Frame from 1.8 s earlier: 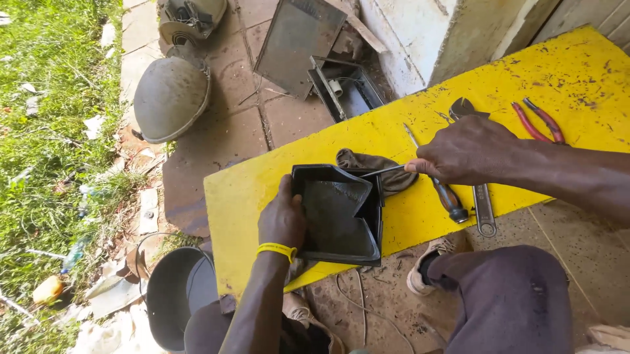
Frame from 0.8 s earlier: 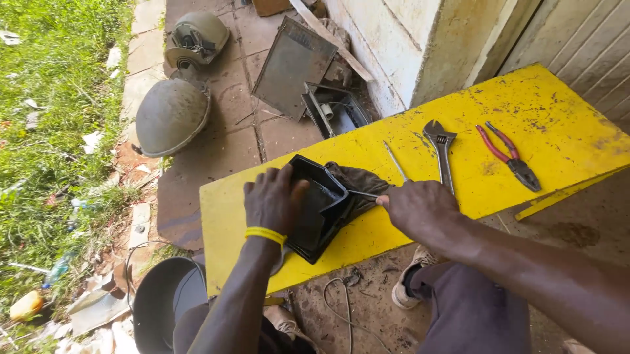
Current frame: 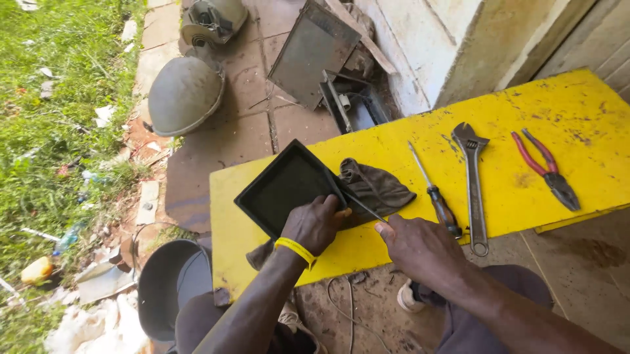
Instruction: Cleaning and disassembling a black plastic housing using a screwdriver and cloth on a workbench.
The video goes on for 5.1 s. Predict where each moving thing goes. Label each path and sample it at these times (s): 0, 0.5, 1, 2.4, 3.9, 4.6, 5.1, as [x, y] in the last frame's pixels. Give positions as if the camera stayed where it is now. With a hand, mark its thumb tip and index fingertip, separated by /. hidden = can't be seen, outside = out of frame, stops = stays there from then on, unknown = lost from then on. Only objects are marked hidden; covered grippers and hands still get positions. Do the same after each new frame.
long screwdriver: [376, 216] [383, 204] [392, 223] [389, 226] [364, 270] [409, 274] hidden
black plastic tray with angled spout: [292, 192] [313, 189] [306, 195] [303, 193] [270, 246] [275, 234] [280, 233]
left hand: [350, 209]/[340, 209] [285, 181]/[261, 159] [340, 208]/[337, 217] [362, 209]/[338, 196] [318, 228]/[315, 231] [313, 213]/[311, 212] [316, 213]/[314, 208]
right hand: [380, 223]/[398, 238] [398, 227]/[389, 201] [405, 248]/[404, 228] [396, 250]/[395, 220] [382, 295]/[371, 261] [446, 299]/[436, 269] [335, 230]/[351, 242]

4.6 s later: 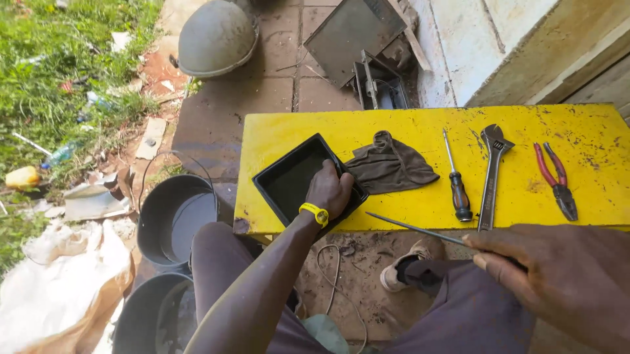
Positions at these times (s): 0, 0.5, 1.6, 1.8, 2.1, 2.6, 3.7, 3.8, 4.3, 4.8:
long screwdriver: [438, 235] hidden [373, 219] [373, 211] [381, 227] [409, 226] [399, 222] [398, 230] [398, 242] [388, 235]
black plastic tray with angled spout: [305, 185] [309, 185] [306, 171] [314, 176] [319, 179] [320, 184] [321, 176] [321, 178] [318, 176] [316, 168]
left hand: [348, 172]/[343, 173] [352, 172]/[347, 170] [363, 163]/[345, 158] [355, 149]/[340, 151] [332, 126]/[309, 141] [321, 136]/[307, 140] [324, 133]/[307, 133] [325, 133]/[307, 133] [325, 129]/[307, 131] [324, 127]/[307, 129]
right hand: [471, 258]/[464, 235] [399, 173]/[407, 188] [396, 233]/[398, 236] [401, 224]/[400, 229] [387, 237]/[406, 242] [429, 244]/[439, 222] [405, 239]/[429, 242] [406, 248]/[423, 240] [410, 267]/[421, 244] [409, 271]/[408, 251]

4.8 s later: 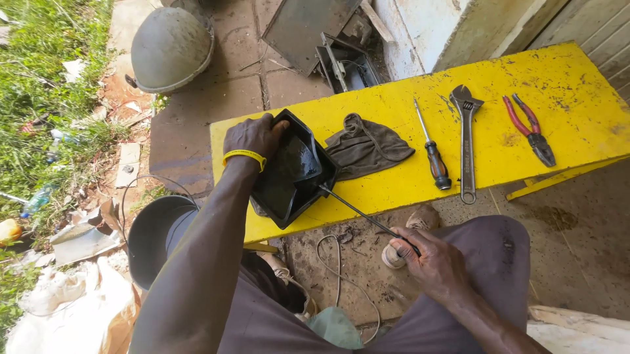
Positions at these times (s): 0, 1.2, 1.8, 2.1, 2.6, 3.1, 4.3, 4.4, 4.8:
long screwdriver: [374, 222] [364, 214] [361, 223] [362, 191] [310, 199] [340, 181] [429, 166] [409, 169] [383, 213]
black plastic tray with angled spout: [291, 169] [294, 173] [292, 181] [287, 169] [251, 154] [219, 132] [404, 126] stops
left hand: [290, 127]/[275, 132] [290, 126]/[277, 137] [282, 124]/[276, 126] [277, 122]/[272, 126] [249, 139]/[247, 142] [235, 116]/[238, 139] [334, 100]/[335, 103] [299, 115]/[298, 103] [265, 141]/[253, 128]
right hand: [401, 254]/[397, 234] [383, 231]/[378, 213] [377, 233]/[370, 218] [373, 203]/[375, 197] [337, 217]/[335, 207] [362, 216]/[354, 200] [429, 206]/[419, 191] [415, 211]/[411, 196] [403, 242]/[397, 223]

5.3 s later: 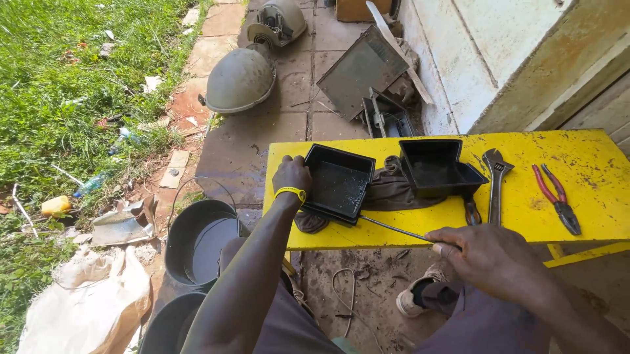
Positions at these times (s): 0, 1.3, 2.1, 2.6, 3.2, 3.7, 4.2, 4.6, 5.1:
long screwdriver: [408, 234] [418, 209] [382, 212] [394, 211] [391, 237] [395, 234] [398, 231] [387, 220] [386, 238]
black plastic tray with notched rim: [336, 183] [336, 183] [335, 185] [337, 183] [338, 187] [316, 177] [323, 188] [310, 156] [457, 155]
left hand: [309, 165]/[306, 163] [355, 213]/[334, 217] [357, 217]/[342, 223] [352, 157]/[332, 152] [350, 158]/[332, 164] [300, 158]/[292, 165] [313, 161]/[304, 174] [288, 143]/[289, 157] [416, 132]/[403, 140]
right hand: [439, 245]/[429, 238] [436, 199]/[433, 206] [399, 204]/[404, 214] [398, 214]/[411, 212] [409, 257]/[407, 238] unknown

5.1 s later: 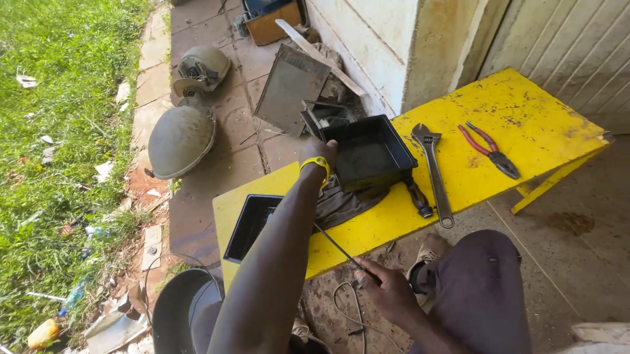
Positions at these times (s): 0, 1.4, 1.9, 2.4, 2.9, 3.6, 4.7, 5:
long screwdriver: [343, 251] [308, 234] [293, 228] [292, 234] [294, 241] [325, 248] [337, 255] [295, 243]
black rectangular plastic tray: [252, 228] [237, 241] [239, 233] [248, 227] [263, 232] [260, 220] [255, 223] [262, 235]
left hand: [333, 139]/[326, 150] [297, 251]/[294, 248] [297, 254]/[293, 260] [301, 257]/[293, 258] [257, 186]/[247, 196] [258, 191]/[254, 197] [253, 197]/[252, 197] [261, 206]/[252, 204]
right hand: [357, 275]/[355, 256] [320, 227]/[322, 224] [294, 218]/[300, 212] [303, 239]/[312, 232] [301, 235]/[314, 231] [346, 256]/[342, 249] [351, 272]/[352, 257] [309, 236]/[310, 231]

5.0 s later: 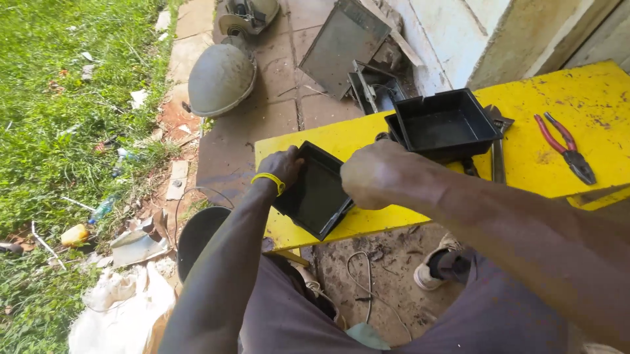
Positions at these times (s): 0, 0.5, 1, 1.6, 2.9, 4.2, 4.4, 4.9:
long screwdriver: [346, 205] [362, 198] [347, 194] [365, 166] [390, 199] [421, 209] [413, 207] [385, 174]
black rectangular plastic tray: [315, 190] [324, 188] [320, 192] [322, 189] [333, 183] [314, 184] [316, 183] [307, 178]
left hand: [306, 162]/[296, 159] [351, 212]/[309, 167] [348, 212]/[312, 171] [343, 206]/[323, 182] [331, 168]/[313, 150] [301, 155]/[295, 155] [305, 155]/[296, 148] [343, 193]/[341, 191]
right hand: [362, 200]/[363, 195] [371, 190]/[372, 190] [362, 191]/[361, 185] [367, 151]/[378, 152] [400, 200]/[407, 202] [441, 235]/[435, 216] [435, 228]/[428, 213] [398, 181]/[404, 179]

